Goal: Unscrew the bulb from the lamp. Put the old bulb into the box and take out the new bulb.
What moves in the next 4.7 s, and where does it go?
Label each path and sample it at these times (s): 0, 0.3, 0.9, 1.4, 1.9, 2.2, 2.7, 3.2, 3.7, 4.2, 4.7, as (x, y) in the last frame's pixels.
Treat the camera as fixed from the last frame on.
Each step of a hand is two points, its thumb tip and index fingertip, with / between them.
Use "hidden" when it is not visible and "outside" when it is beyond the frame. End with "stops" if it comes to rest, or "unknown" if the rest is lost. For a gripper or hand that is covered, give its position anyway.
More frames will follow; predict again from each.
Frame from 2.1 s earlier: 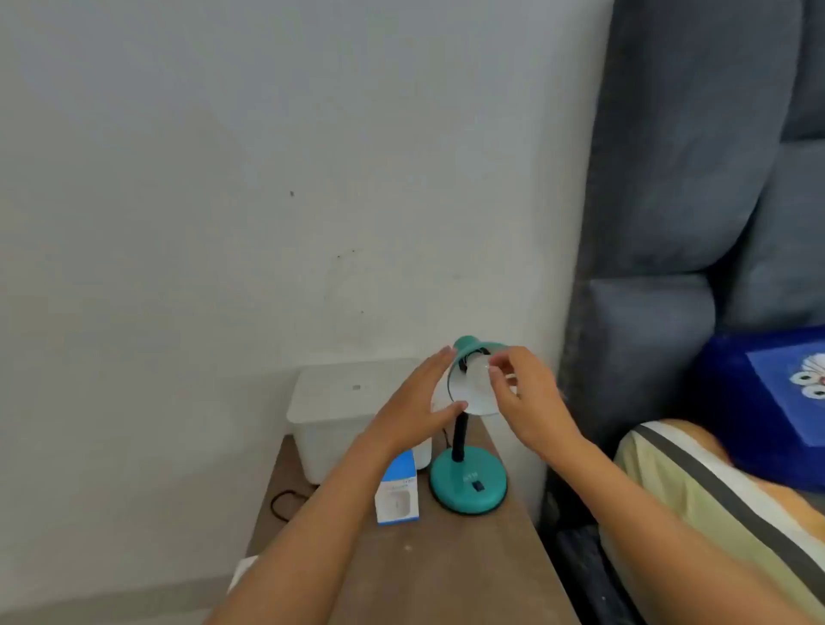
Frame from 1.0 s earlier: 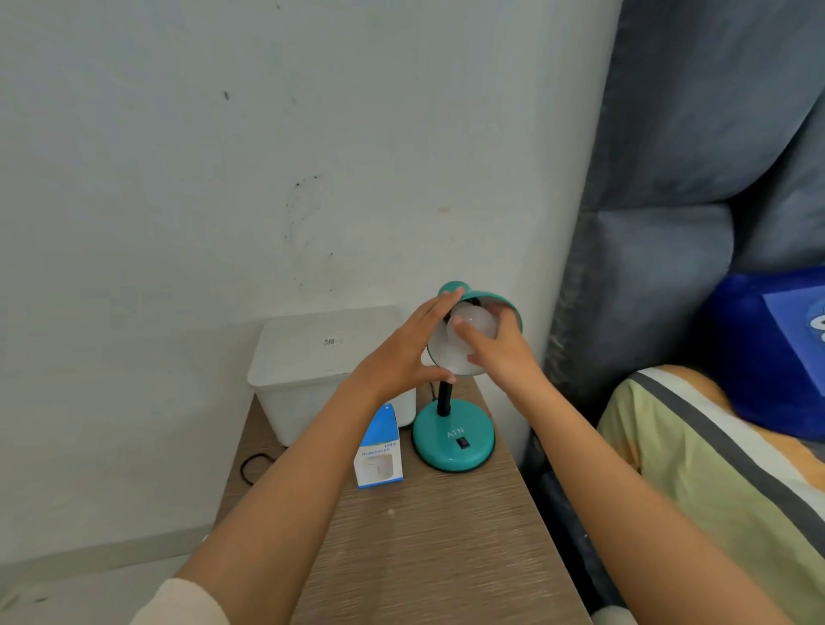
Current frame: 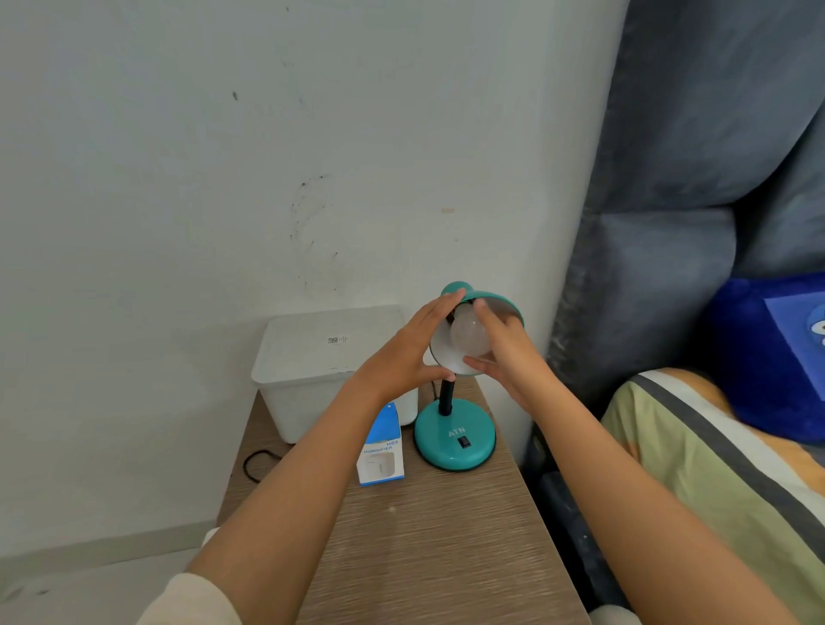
white light bulb: (470, 329) (473, 329) (471, 331) (472, 333) (481, 410) (441, 479) (419, 466) (397, 487) stops
blue and white bulb carton: (382, 446) (382, 446) (382, 446) (382, 446) (382, 446) (382, 446) (379, 441) (371, 464) (370, 464) (369, 470) (366, 472)
left hand: (457, 376)/(461, 290) (458, 375)/(462, 291) (459, 375)/(462, 291) (459, 374)/(461, 289) (410, 385)/(391, 334) (391, 451)/(342, 408) (397, 446)/(364, 405) (386, 473)/(347, 423) (385, 473)/(343, 423) (385, 477)/(340, 420) (385, 476)/(334, 420)
right hand: (472, 306)/(480, 307) (462, 306)/(476, 311) (465, 313)/(476, 321) (454, 333)/(482, 314) (463, 416)/(489, 387) (427, 488)/(445, 457) (410, 477)/(434, 446) (375, 447)/(370, 428) (365, 458)/(360, 431) (366, 395)/(361, 399) (377, 403)/(371, 387)

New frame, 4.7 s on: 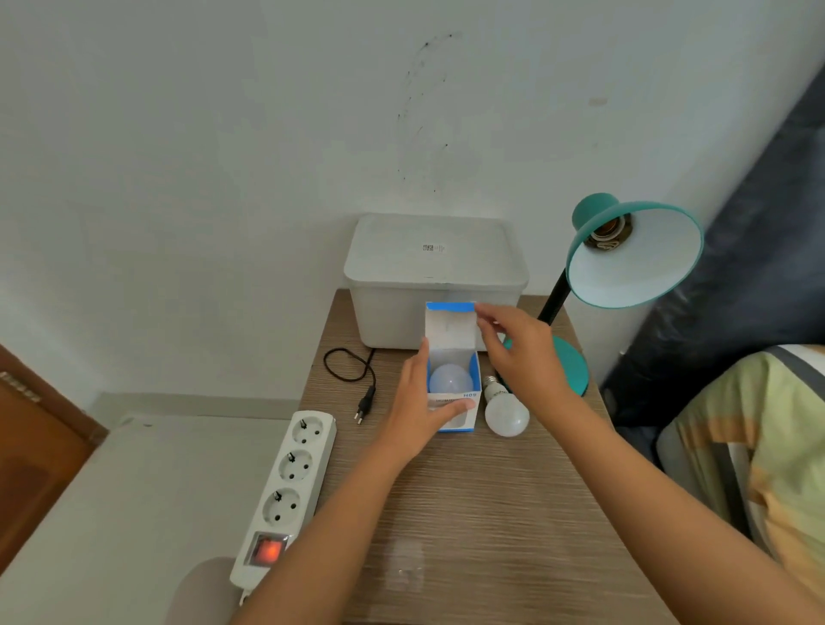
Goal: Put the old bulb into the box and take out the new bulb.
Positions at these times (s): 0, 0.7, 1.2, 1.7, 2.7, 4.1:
white light bulb: (450, 380) (456, 367) (470, 375) (514, 355) (489, 365) (645, 250)
left hand: (475, 398)/(426, 332) (471, 398)/(420, 336) (472, 401)/(424, 337) (471, 408)/(428, 338) (472, 404)/(429, 345) (602, 317)/(611, 193)
right hand: (482, 321)/(476, 304) (435, 361)/(437, 339) (450, 388)/(456, 364) (495, 338)/(503, 334) (471, 374)/(485, 338) (624, 258)/(656, 220)

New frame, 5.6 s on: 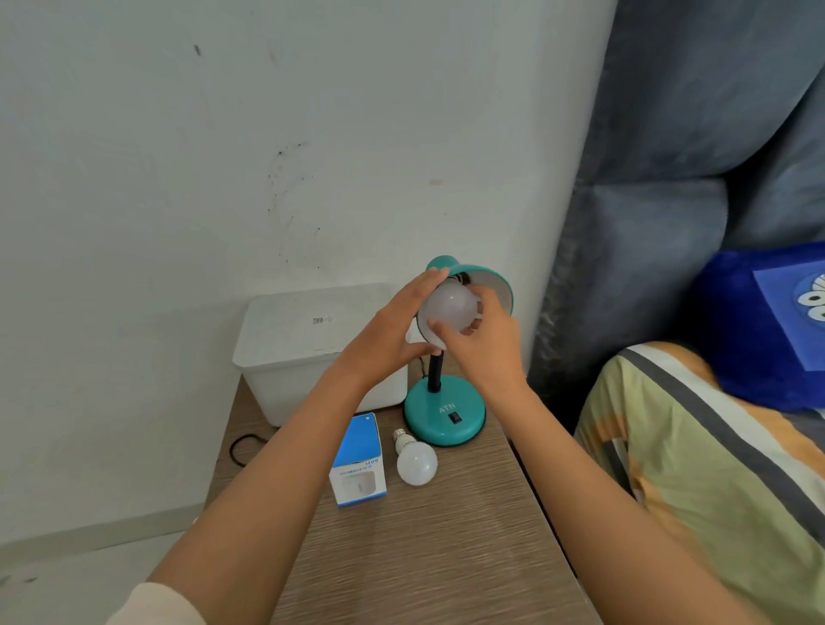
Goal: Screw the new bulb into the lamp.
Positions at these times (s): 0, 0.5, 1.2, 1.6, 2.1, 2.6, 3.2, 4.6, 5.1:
right hand: (431, 315)/(464, 280) (438, 328)/(450, 276) (444, 305)/(457, 274) (447, 306)/(462, 275) (440, 305)/(474, 280) (435, 301)/(471, 296) (441, 303)/(465, 299) (436, 300)/(461, 303) (436, 305)/(475, 287)

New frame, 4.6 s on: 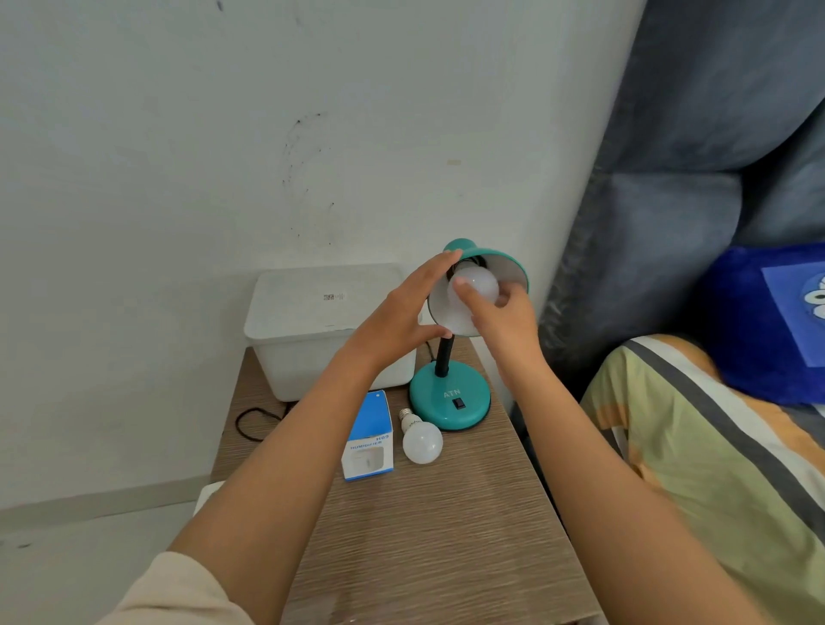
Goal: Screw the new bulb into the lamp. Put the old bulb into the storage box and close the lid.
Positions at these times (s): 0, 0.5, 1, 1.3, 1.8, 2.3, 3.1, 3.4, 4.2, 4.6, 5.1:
left hand: (451, 334)/(455, 253) (451, 333)/(455, 253) (453, 331)/(456, 253) (451, 332)/(454, 253) (452, 332)/(455, 253) (453, 332)/(456, 252) (453, 330)/(459, 249) (456, 328)/(464, 247) (303, 326)/(280, 315) (291, 338)/(263, 303) (287, 304)/(261, 281)
right hand: (457, 279)/(480, 284) (458, 283)/(495, 267) (465, 285)/(483, 291) (469, 276)/(485, 285) (460, 282)/(492, 276) (462, 281)/(497, 264) (463, 276)/(492, 271) (467, 280)/(495, 268) (376, 342)/(396, 328) (388, 304)/(407, 302) (389, 282)/(415, 271)

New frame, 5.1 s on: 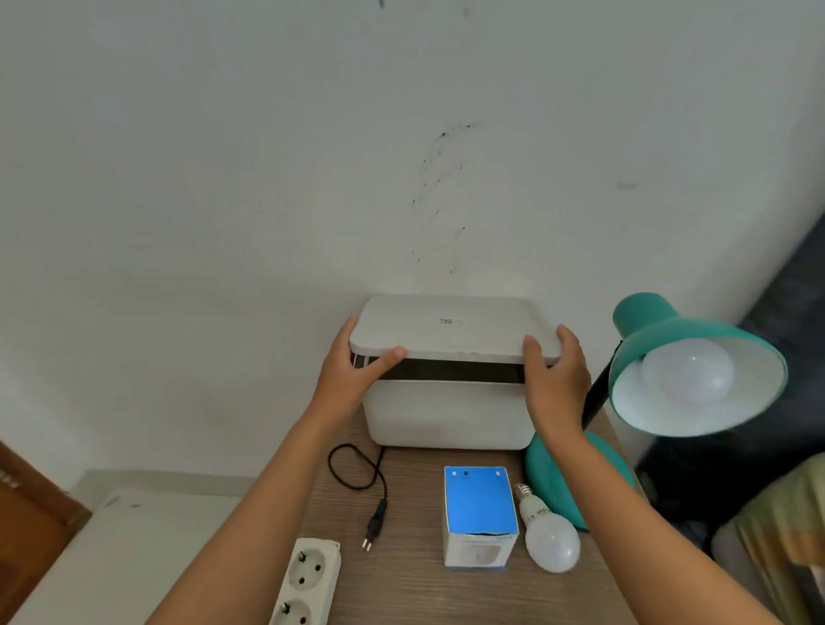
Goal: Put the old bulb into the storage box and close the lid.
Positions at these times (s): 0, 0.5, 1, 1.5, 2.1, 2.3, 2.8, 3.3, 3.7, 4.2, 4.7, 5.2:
white light bulb: (548, 533) (548, 533) (548, 533) (548, 533) (548, 533) (548, 533) (548, 533) (549, 534) (549, 512) (495, 330) (463, 344) (481, 352)
white storage box lid: (452, 326) (451, 330) (426, 326) (457, 611) outside outside outside outside stops
left hand: (408, 349)/(378, 314) (410, 365)/(388, 320) (376, 387)/(345, 313) outside outside outside outside (416, 375)/(356, 358) (427, 366)/(362, 339) (421, 369)/(357, 337) (419, 371)/(357, 336) (408, 441)/(380, 418)
right hand: (529, 334)/(559, 321) (520, 337)/(556, 321) (510, 344)/(552, 313) outside/(663, 613) outside outside outside (544, 554)/(566, 520) (538, 521)/(569, 489) (478, 335)/(504, 314) (455, 357)/(476, 334) (527, 405)/(540, 382)

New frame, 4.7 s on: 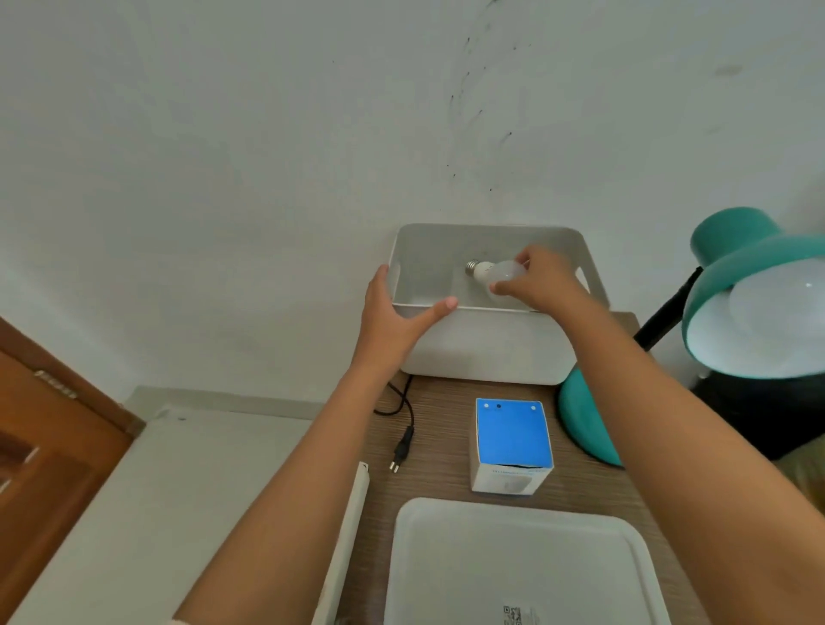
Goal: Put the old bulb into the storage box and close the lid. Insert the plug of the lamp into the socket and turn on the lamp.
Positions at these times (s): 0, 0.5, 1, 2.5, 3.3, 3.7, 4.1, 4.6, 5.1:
white light bulb: (500, 273) (522, 280) (522, 280) hidden hidden hidden hidden hidden hidden
white storage box lid: (522, 593) (522, 593) (515, 588) (476, 277) (489, 267) stops
black lamp plug: (402, 448) (402, 448) (402, 448) (402, 448) (402, 448) (402, 448) (402, 448) (402, 448) (381, 466)
left hand: (453, 299)/(384, 260) (441, 371)/(410, 346) outside/(377, 566) (423, 281)/(387, 258) (442, 260)/(404, 242) (431, 256)/(402, 248) (361, 391)/(322, 359) (358, 522)/(307, 464) (355, 522)/(311, 468)
right hand: (492, 286)/(515, 262) (578, 337)/(593, 314) outside/(672, 607) (555, 285)/(581, 272) (563, 268)/(576, 280) (562, 271)/(575, 268) (425, 356)/(430, 332) (401, 431)/(396, 431) (372, 437)/(377, 435)

